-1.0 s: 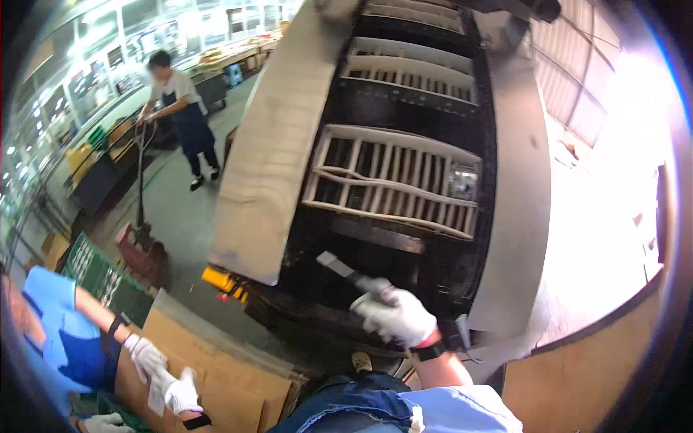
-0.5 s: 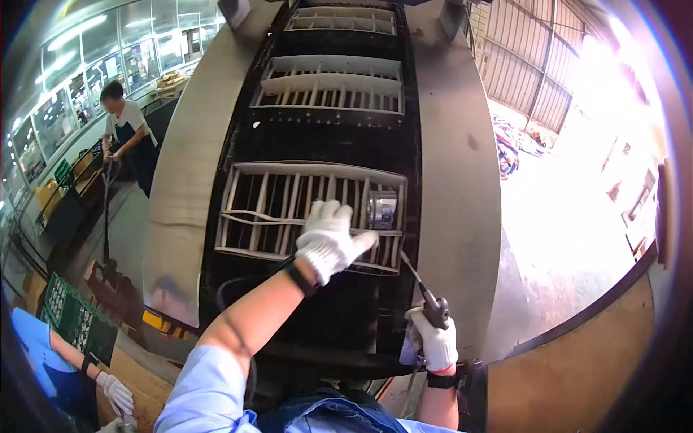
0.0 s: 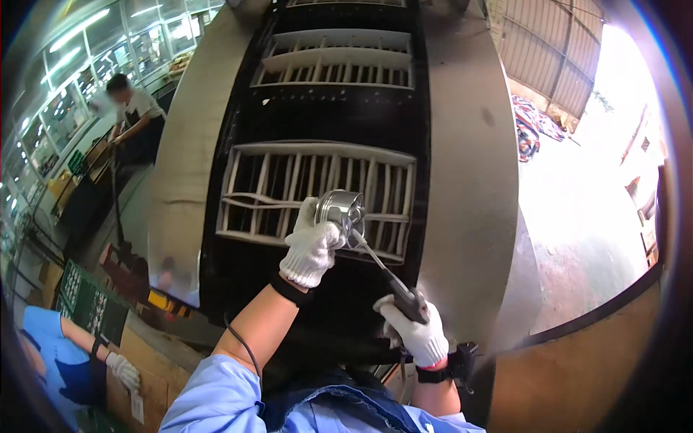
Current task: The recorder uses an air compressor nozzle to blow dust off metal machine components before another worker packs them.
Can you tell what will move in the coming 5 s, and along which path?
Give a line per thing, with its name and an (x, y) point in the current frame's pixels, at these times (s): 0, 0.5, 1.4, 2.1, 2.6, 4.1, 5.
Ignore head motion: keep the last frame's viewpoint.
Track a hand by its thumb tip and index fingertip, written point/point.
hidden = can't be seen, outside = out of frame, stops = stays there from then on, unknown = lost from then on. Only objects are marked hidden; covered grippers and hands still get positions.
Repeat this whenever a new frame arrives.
air blow gun with thin nozzle: (403, 294) (288, 342) (196, 400) (196, 400) (196, 414) hidden hidden
shiny metal piston: (340, 214) (202, 294) (150, 411) (140, 412) (150, 411) hidden hidden
left hand: (332, 234)/(331, 202) (206, 301)/(196, 277) (142, 406)/(144, 402) (163, 420)/(133, 409) (167, 413)/(146, 404) (219, 407)/(198, 396) (212, 401)/(190, 395)
right hand: (382, 309)/(379, 309) (280, 359)/(279, 357) (205, 423)/(211, 420) (206, 424)/(204, 420) (202, 431)/(209, 429) (376, 382)/(384, 377) (359, 357)/(363, 353)

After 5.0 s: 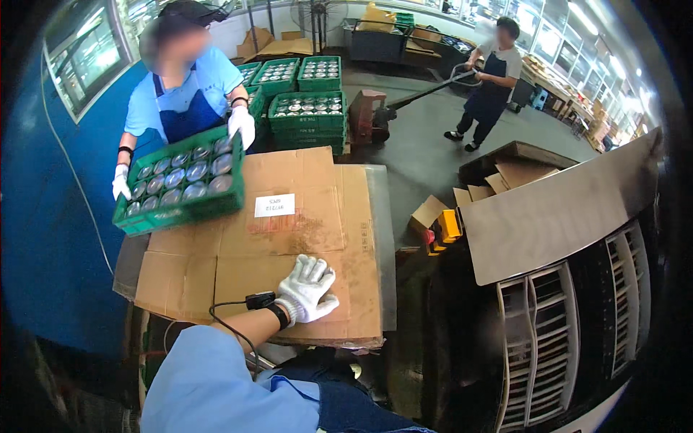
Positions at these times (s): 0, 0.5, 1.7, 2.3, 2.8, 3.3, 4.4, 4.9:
left hand: (333, 301)/(328, 275) (337, 303)/(333, 275) (347, 303)/(342, 273) (346, 302)/(341, 273) (347, 303)/(342, 273) (341, 301)/(336, 273) stops
right hand: (383, 389)/(385, 389) (378, 377)/(383, 376) (365, 374)/(375, 368) (361, 383)/(361, 388) (364, 383)/(367, 384) (360, 384)/(358, 388) stops

